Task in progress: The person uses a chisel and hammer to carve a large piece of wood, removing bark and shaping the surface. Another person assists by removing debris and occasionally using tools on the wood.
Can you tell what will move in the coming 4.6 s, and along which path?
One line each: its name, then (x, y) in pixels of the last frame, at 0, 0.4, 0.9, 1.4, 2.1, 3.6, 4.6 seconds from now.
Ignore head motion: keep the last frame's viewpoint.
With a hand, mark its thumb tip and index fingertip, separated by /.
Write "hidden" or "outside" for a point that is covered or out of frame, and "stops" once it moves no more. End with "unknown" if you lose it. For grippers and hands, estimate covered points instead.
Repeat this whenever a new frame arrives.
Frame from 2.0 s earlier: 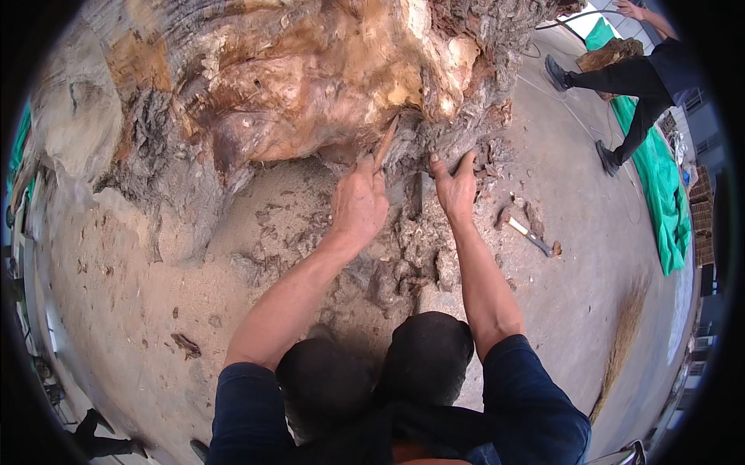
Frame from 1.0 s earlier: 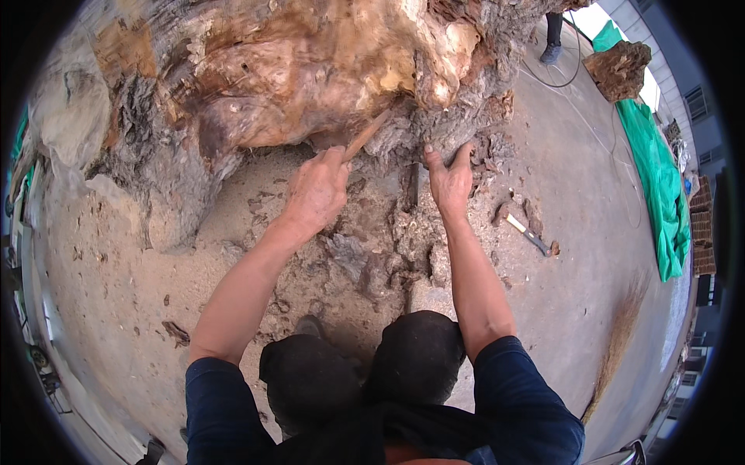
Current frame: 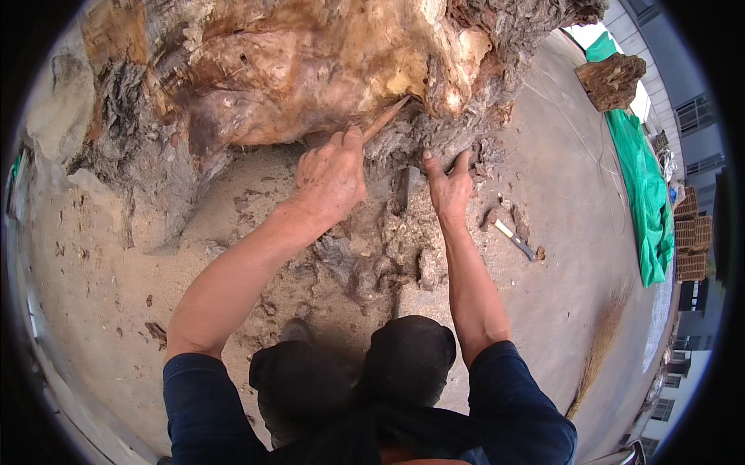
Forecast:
rusty flat chisel: (364, 136) (360, 123) (372, 224) (380, 220) (365, 196) (313, 192) (356, 222)
left hand: (346, 152)/(349, 134) (338, 142)/(349, 133) (365, 240)/(372, 220) (362, 243)/(363, 234) (354, 235)/(356, 233) (291, 230)/(292, 210) (354, 257)/(349, 253)
right hand: (425, 153)/(458, 149) (429, 158)/(463, 151) (374, 235)/(368, 213) (390, 227)/(378, 219) (359, 192)/(353, 195) (314, 179)/(309, 190) (369, 158)/(355, 174)

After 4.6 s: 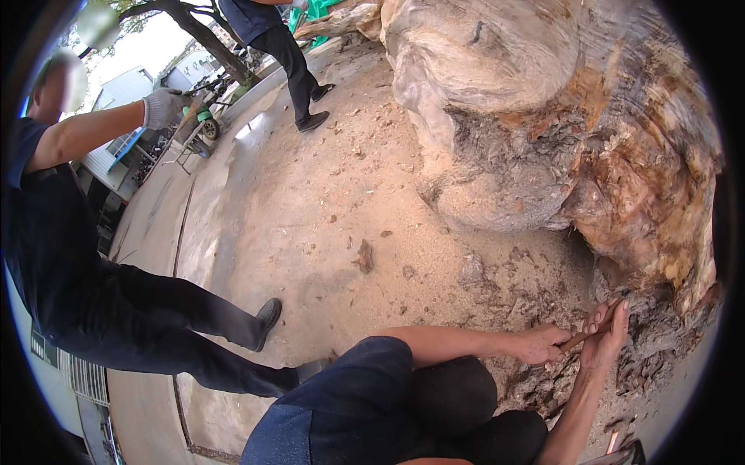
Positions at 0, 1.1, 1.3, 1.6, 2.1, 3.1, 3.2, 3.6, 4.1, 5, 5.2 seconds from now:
rusty flat chisel: (584, 335) (590, 375) (579, 391) (573, 401) (605, 382) (621, 408) (620, 409) (617, 396) (624, 398) (632, 354) (642, 355)
left hand: (557, 356)/(556, 351) (581, 308)/(587, 308) (615, 295)/(634, 282) (632, 311)/(656, 280) (644, 289)/(659, 274) (652, 266)/(658, 275) (651, 266)/(658, 275) (653, 272)/(658, 279) (657, 311)/(657, 316) (652, 319)/(647, 340) (659, 317)/(656, 340)
right hand: (627, 302)/(613, 304) (594, 355)/(591, 358) (591, 372)/(588, 369) (583, 389)/(584, 380) (606, 381)/(608, 362) (616, 414)/(628, 393) (616, 413)/(628, 393) (614, 400)/(624, 380) (624, 399)/(630, 381) (617, 383)/(633, 357) (617, 389)/(635, 361)

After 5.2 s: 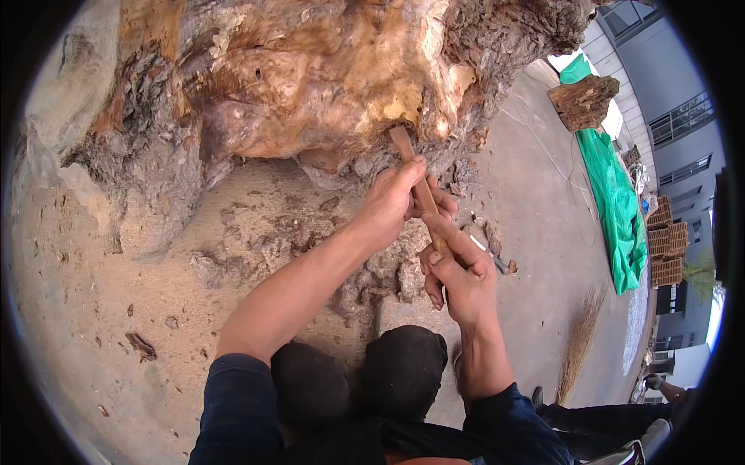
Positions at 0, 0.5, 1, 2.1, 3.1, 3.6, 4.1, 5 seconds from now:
rusty flat chisel: (428, 207) (426, 193) (430, 174) (425, 165) (423, 183) (474, 171) (454, 160) (438, 143)
left hand: (417, 160)/(432, 180) (419, 145)/(424, 167) (418, 130)/(430, 162) (416, 128)/(436, 171) (409, 143)/(420, 165) (460, 153)/(442, 154) (431, 115)/(445, 94) (442, 106)/(453, 104)
right hand: (432, 258)/(425, 218) (418, 228)/(419, 217) (426, 189)/(423, 187) (424, 189)/(421, 184) (425, 216)/(416, 192) (460, 215)/(449, 213) (451, 175)/(435, 177) (435, 155)/(418, 163)

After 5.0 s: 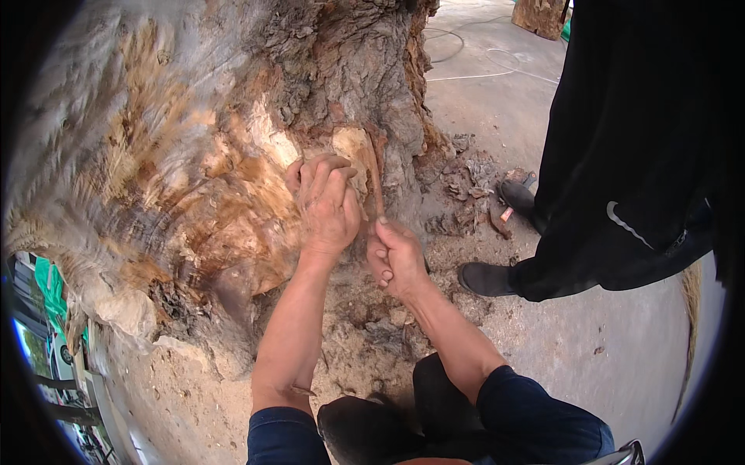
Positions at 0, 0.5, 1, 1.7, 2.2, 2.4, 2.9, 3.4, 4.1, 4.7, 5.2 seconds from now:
rusty flat chisel: (378, 203) (412, 206) (399, 252) (401, 253) (371, 278) (334, 306) (354, 304) (347, 273) (374, 234) (417, 290) (350, 261)
left hand: (344, 183)/(351, 173) (346, 176)/(345, 165) (364, 189)/(381, 169) (372, 231)/(366, 185) (295, 302)/(310, 284) (259, 329)/(276, 318) (334, 345)/(326, 325) (318, 323)/(290, 286) (395, 306)/(394, 295) (417, 324)/(411, 314) (381, 246)/(385, 232)
right hand: (381, 217)/(373, 232) (419, 247)/(422, 250) (413, 288)/(415, 282) (406, 279)/(405, 278) (391, 279)/(386, 262) (369, 304)/(366, 290) (360, 283)/(347, 270) (350, 287)/(345, 279) (370, 272)/(352, 268) (447, 197)/(389, 281) (299, 315)/(279, 253)

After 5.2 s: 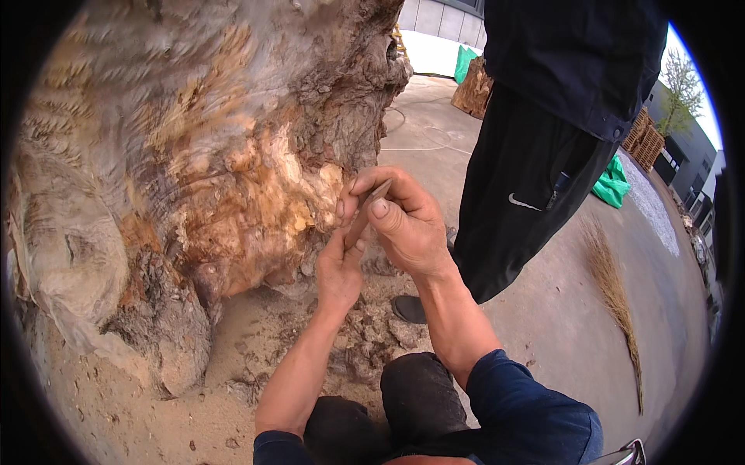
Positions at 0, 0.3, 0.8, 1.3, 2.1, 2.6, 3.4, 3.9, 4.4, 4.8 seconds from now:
rusty flat chisel: (359, 226) (363, 221) (407, 169) (389, 146) (410, 176) (428, 209) (329, 282) (318, 300) (313, 309) (318, 297)
left hand: (361, 238)/(363, 229) (357, 237)/(359, 228) (396, 211)/(394, 191) (384, 210)/(379, 181) (416, 223)/(420, 215) (367, 219)/(366, 209) (283, 222)/(294, 218) (268, 251)/(278, 246) (264, 270)/(272, 255) (280, 273)/(280, 247)
right hand: (377, 203)/(354, 187) (390, 201)/(365, 185) (458, 79)/(437, 93) (400, 102)/(377, 112) (399, 192)/(394, 189) (411, 220)/(408, 223) (348, 300)/(346, 307) (337, 314)/(340, 326) (336, 321)/(339, 338) (341, 314)/(338, 324)

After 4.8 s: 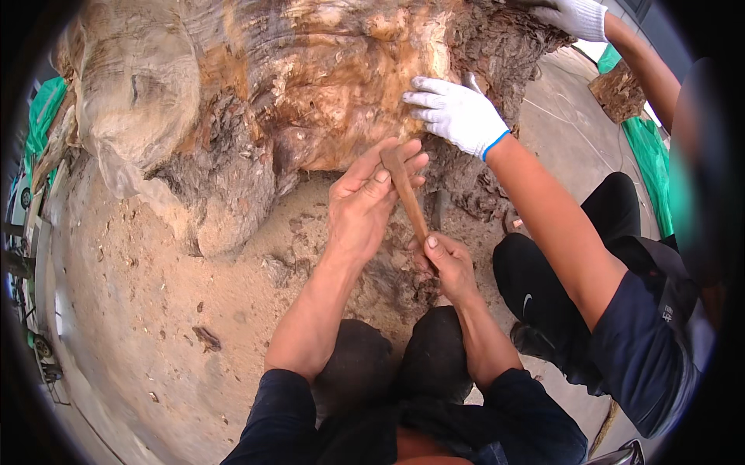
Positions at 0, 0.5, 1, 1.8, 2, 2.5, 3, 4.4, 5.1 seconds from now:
rusty flat chisel: (413, 212) (416, 208) (411, 225) (435, 275) (445, 285) (466, 293) (461, 297) (470, 304) (470, 304)
claw hammer with black grip: (518, 223) (518, 223) (518, 223) (518, 223) (518, 223) (518, 223) (518, 223) (529, 214) (519, 242)
left hand: (386, 168)/(396, 137) (392, 171)/(399, 147) (380, 170)/(387, 164) (378, 182)/(385, 175) (376, 180)/(375, 164) (398, 142)/(398, 116) (451, 82)/(447, 62) (434, 73)/(444, 72) (438, 81)/(446, 85)
right hand: (426, 240)/(414, 247) (423, 242)/(430, 238) (410, 251)/(417, 248) (441, 292)/(447, 285) (447, 300)/(451, 298) (461, 305)/(459, 311) (460, 314)/(461, 317) (501, 243)/(505, 239) (506, 251)/(507, 246)

